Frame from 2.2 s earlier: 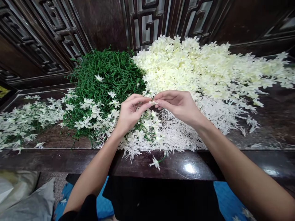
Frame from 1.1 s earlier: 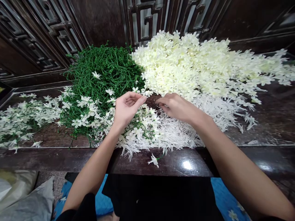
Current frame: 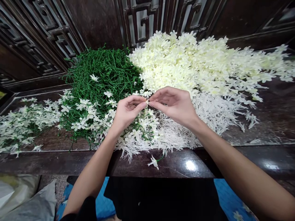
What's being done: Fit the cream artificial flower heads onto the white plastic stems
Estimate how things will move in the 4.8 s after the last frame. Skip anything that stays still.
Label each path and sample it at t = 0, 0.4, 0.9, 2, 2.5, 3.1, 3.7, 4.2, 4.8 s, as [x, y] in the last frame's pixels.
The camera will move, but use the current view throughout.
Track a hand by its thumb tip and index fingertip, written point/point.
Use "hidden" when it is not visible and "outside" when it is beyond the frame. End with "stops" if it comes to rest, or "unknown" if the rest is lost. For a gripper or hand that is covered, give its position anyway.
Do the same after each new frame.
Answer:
right hand: [149, 105]/[152, 100] [148, 105]/[153, 102] [147, 107]/[151, 101] [148, 108]/[154, 103] [151, 107]/[156, 105] [152, 107]/[157, 106] [147, 105]/[156, 102] [147, 106]/[156, 103] [147, 105]/[157, 105]

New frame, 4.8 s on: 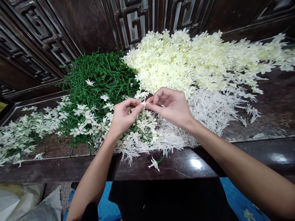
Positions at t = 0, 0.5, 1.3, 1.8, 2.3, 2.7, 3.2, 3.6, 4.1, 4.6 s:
cream flower head: [144, 104] [144, 104] [146, 105] [150, 97] [147, 101] [148, 100] [149, 97] [149, 99] [147, 102] [147, 104]
white plastic stem: [145, 103] [146, 103] [149, 104] [153, 97] [150, 100] [151, 99] [152, 96] [152, 98] [150, 101] [150, 103]
green plastic sprig: hidden hidden hidden hidden [137, 105] [142, 101] [143, 100] [143, 100] [142, 103] [143, 106]
left hand: [146, 106]/[143, 106] [147, 108]/[145, 108] [144, 107]/[145, 109] [143, 106]/[138, 101] [137, 101]/[135, 99] [143, 105]/[143, 101] [140, 103]/[143, 102] [138, 101]/[140, 101] [140, 103]/[142, 106] [142, 105]/[143, 108]
right hand: [142, 107]/[153, 106] [146, 107]/[154, 106] [142, 110]/[142, 106] [147, 100]/[149, 99] [143, 106]/[146, 104] [143, 104]/[144, 102] [145, 100]/[146, 99] [145, 103]/[145, 102] [143, 106]/[144, 105] [145, 108]/[143, 108]

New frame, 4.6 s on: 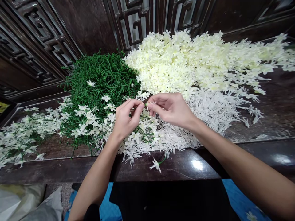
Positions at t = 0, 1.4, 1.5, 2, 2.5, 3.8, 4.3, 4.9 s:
green plastic sprig: [145, 106] [141, 102] [142, 102] [144, 105] [145, 107] hidden hidden hidden
left hand: [143, 105]/[144, 109] [139, 103]/[141, 103] [140, 103]/[142, 104] [142, 105]/[144, 107] [143, 107]/[145, 110] [127, 106]/[128, 102] [121, 102]/[117, 97] [120, 101]/[120, 97]
right hand: [146, 109]/[145, 109] [145, 112]/[142, 95] [145, 110]/[141, 99] [148, 106]/[145, 108] [148, 109]/[147, 111] [162, 82]/[155, 90] [156, 90]/[154, 97] [158, 91]/[155, 95]

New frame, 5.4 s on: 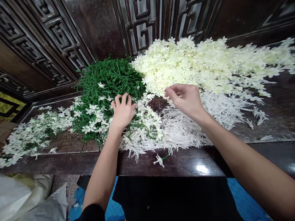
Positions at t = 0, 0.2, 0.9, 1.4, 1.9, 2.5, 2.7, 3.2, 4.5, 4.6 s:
green plastic sprig: hidden hidden [125, 100] [131, 104] [146, 109] [138, 104] [138, 104] [147, 106] stops
cream flower head: hidden hidden hidden [167, 96] [155, 106] [146, 100] [145, 100] [150, 103] stops
white plastic stem: hidden hidden hidden hidden hidden hidden [167, 107] [155, 105] stops
left hand: [134, 105]/[131, 98] [133, 105]/[130, 102] [125, 95]/[129, 94] [135, 97]/[136, 93] [155, 109]/[155, 104] [146, 99]/[144, 99] [147, 100]/[143, 99] [155, 106]/[150, 104] stops
right hand: [166, 90]/[163, 95] [172, 92]/[169, 94] [174, 99]/[167, 99] [167, 94]/[165, 93] [153, 103]/[157, 100] [177, 110]/[165, 111] [174, 110]/[165, 110] [156, 109]/[157, 107] [155, 107]/[153, 106] [155, 106]/[154, 105]

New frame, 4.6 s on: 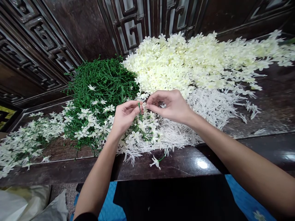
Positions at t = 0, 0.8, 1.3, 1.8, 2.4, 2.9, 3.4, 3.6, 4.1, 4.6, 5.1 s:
cream flower head: [144, 106] [144, 105] [144, 104] [144, 104] [148, 99] [147, 102] [146, 103] [147, 103] [147, 105] [147, 107] [147, 107]
white plastic stem: [146, 106] [146, 106] [145, 104] [145, 104] [150, 99] [148, 101] [147, 102] [148, 102] [148, 104] [148, 106] [147, 106]
left hand: [147, 108]/[143, 106] [145, 108]/[145, 105] [145, 108]/[139, 102] [145, 107]/[139, 102] [143, 104]/[139, 101] [145, 106]/[143, 104] [144, 106]/[146, 107] [145, 106]/[146, 108] [146, 107]/[146, 110] [146, 108]/[147, 112] [144, 109]/[146, 113]
right hand: [147, 107]/[146, 107] [145, 108]/[145, 108] [142, 109]/[142, 108] [141, 109]/[143, 109] [147, 100]/[148, 102] [146, 103]/[146, 106] [146, 104]/[145, 107] [147, 104]/[145, 107] [148, 106]/[146, 109] stops

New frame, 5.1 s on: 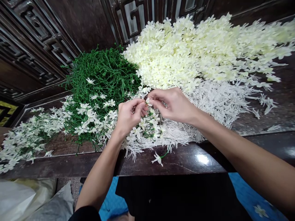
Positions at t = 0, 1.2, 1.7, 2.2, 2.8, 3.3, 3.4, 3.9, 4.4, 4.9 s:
green plastic sprig: [145, 104] [127, 99] [130, 98] hidden hidden hidden hidden hidden hidden hidden
cream flower head: [148, 101] [124, 86] [130, 86] hidden hidden hidden hidden hidden hidden hidden
white plastic stem: [149, 101] [124, 84] [130, 84] hidden hidden hidden hidden hidden hidden hidden
cream flower head: hidden hidden [164, 89] [148, 98] [144, 98] [143, 98] [142, 98] [143, 98] [145, 99] [146, 99]
left hand: [146, 104]/[148, 108] [127, 89]/[127, 93] [133, 95]/[128, 94] [149, 103]/[148, 96] [145, 100]/[144, 98] [144, 100]/[143, 98] [144, 100]/[143, 98] [145, 101]/[143, 98] [146, 102]/[144, 99] [147, 101]/[146, 98]
right hand: [151, 102]/[147, 107] [170, 84]/[167, 81] [165, 90]/[162, 92] [150, 102]/[150, 102] [164, 108]/[152, 107] [164, 106]/[153, 106] [162, 105]/[152, 105] [155, 101]/[149, 98] [153, 102]/[151, 100] [147, 99]/[150, 93]

